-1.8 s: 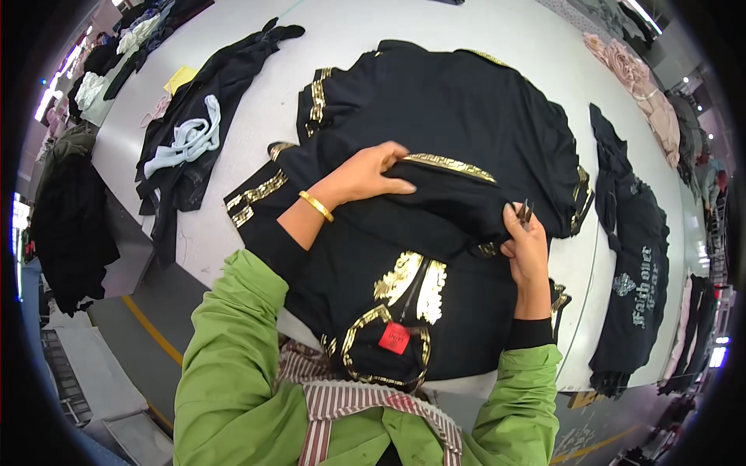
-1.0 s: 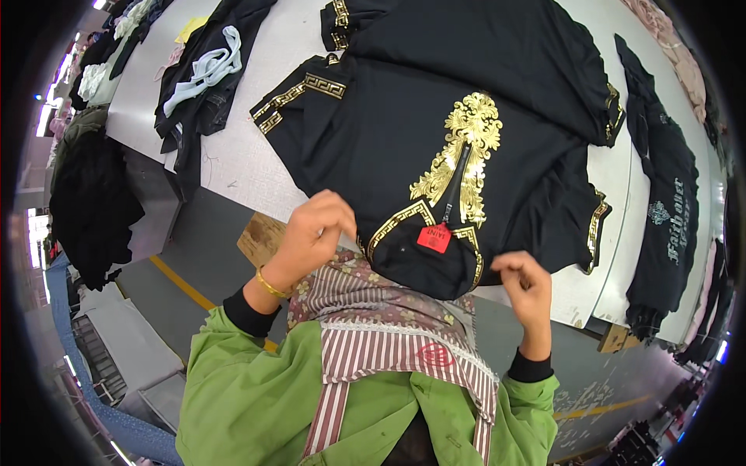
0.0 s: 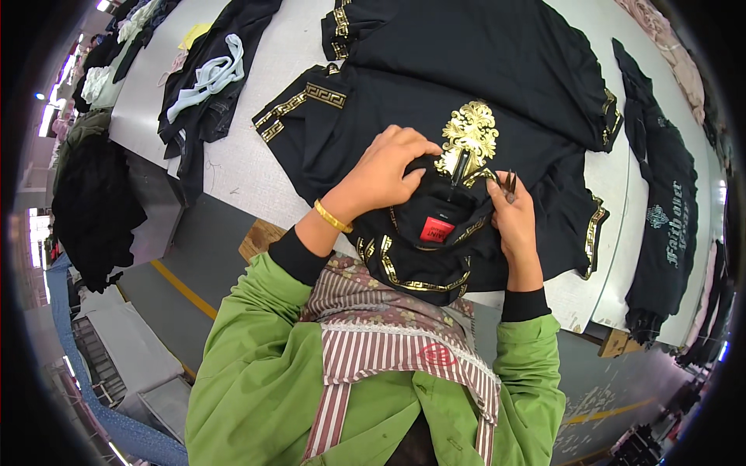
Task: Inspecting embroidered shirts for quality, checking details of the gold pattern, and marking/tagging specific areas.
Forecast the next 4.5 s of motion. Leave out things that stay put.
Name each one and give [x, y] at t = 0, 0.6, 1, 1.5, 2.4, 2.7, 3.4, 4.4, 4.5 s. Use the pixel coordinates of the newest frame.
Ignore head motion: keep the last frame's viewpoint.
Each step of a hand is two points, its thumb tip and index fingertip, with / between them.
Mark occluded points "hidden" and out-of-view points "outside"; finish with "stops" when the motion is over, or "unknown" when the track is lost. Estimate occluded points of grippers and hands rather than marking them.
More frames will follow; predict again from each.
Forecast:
black polo shirt with gold trim: [449, 151] [449, 148] [446, 148] [446, 151] [442, 165] [441, 170] [447, 170] [442, 166] [445, 161]
small metal thread snips: [509, 186] [509, 192] [469, 195] [511, 198] [512, 226] [502, 234] [501, 241] [498, 244] [508, 234]
left hand: [417, 168]/[436, 150] [441, 189]/[443, 188] [438, 182]/[438, 184] [380, 146]/[370, 173] [394, 227]/[402, 197] [388, 227]/[395, 201] [378, 231]/[386, 207] [409, 206]/[415, 193] [412, 198]/[420, 193]
right hand: [490, 184]/[489, 179] [488, 192]/[488, 186] [471, 201]/[476, 190] [506, 203]/[508, 199] [498, 230]/[493, 234] [492, 238]/[485, 241] [480, 251]/[473, 242] [481, 248]/[479, 248] [489, 237]/[486, 235]

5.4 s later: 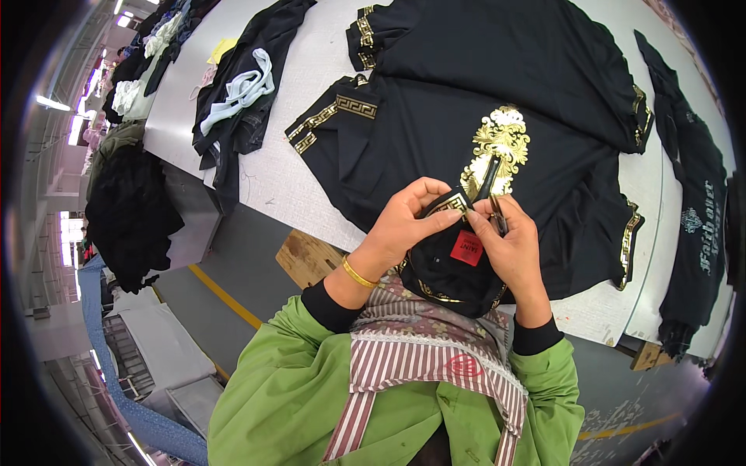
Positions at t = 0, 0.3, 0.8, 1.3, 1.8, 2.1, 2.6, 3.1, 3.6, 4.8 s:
black polo shirt with gold trim: [478, 163] [479, 165] [474, 166] [477, 170] [485, 171] [484, 174] [483, 180] [480, 170] [468, 169] [468, 178]
small metal thread snips: [498, 216] [496, 213] [496, 215] [518, 248] [538, 241] [538, 248] [520, 282] hidden hidden [538, 254]
left hand: [446, 210]/[452, 195] [450, 212]/[453, 191] [452, 211]/[457, 190] [447, 203]/[451, 183] [443, 203]/[447, 183] [435, 218]/[438, 202] [407, 263]/[405, 256] [390, 198]/[402, 195] [396, 193]/[408, 188] [418, 211]/[414, 196]
right hand: [474, 218]/[475, 219] [471, 220]/[471, 221] [474, 218]/[472, 219] [504, 242]/[504, 241] [521, 248]/[517, 239] [521, 252]/[515, 242] [504, 272]/[503, 258] [543, 243]/[535, 235] [548, 234]/[539, 224] [522, 241]/[529, 233]

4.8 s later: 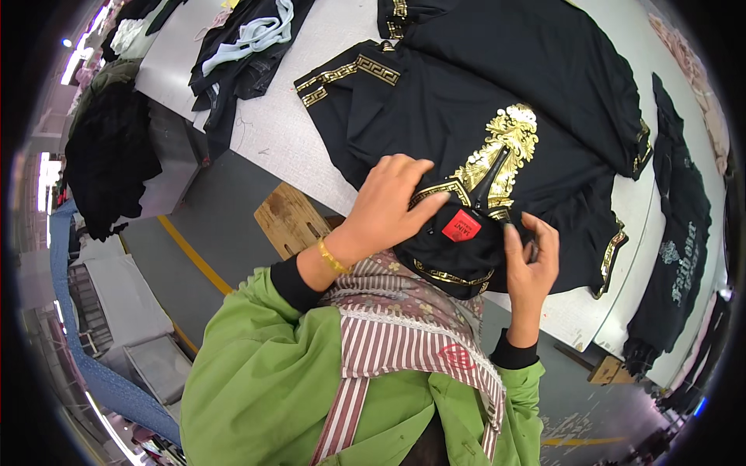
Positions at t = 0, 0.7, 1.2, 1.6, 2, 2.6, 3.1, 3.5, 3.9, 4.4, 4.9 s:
black polo shirt with gold trim: [480, 161] [490, 140] [492, 142] [489, 140] [486, 140] [487, 140] [489, 144] [495, 160] [498, 157] [480, 152] [485, 166]
small metal thread snips: [530, 248] [521, 197] [511, 161] [517, 158] [517, 159] [517, 161] [517, 163] [475, 198] [491, 202] [476, 206] [505, 228]
left hand: [425, 184]/[423, 168] [487, 116]/[487, 115] [491, 121]/[492, 120] [485, 124]/[487, 125] [479, 128]/[481, 119] [481, 145]/[485, 124] [466, 145]/[470, 131] [454, 144]/[460, 136] [453, 137]/[457, 133] [436, 146]/[440, 140] [459, 159]/[461, 158]
right hand: [518, 233]/[525, 227] [489, 159]/[490, 152] [489, 161]/[486, 158] [497, 157]/[490, 155] [494, 159]/[487, 155] [492, 161]/[489, 156] [495, 159]/[492, 155] [470, 203]/[474, 190] [480, 204]/[488, 196] [465, 209]/[473, 199] [479, 229]/[482, 220]

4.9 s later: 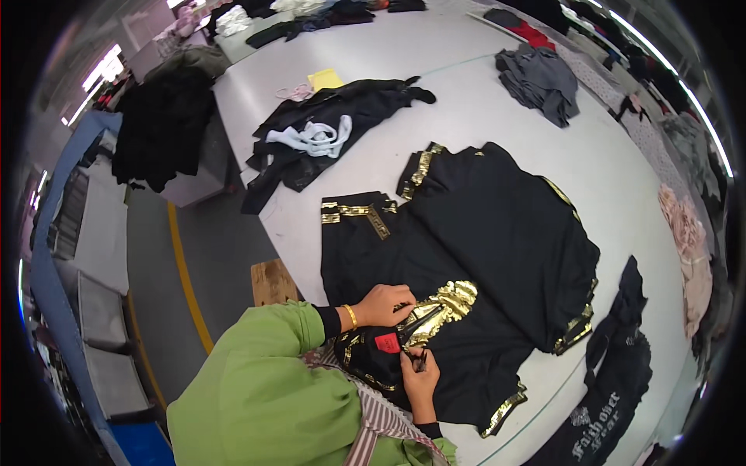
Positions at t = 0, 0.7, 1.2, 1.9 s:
black polo shirt with gold trim: [425, 312] [423, 314] [438, 323] [438, 323]
small metal thread snips: [420, 360] [433, 387] outside outside
left hand: [404, 303]/[405, 302] [395, 293]/[387, 292] [465, 439]/[463, 442] outside
right hand: [400, 354]/[405, 349] [424, 379]/[427, 380] outside outside

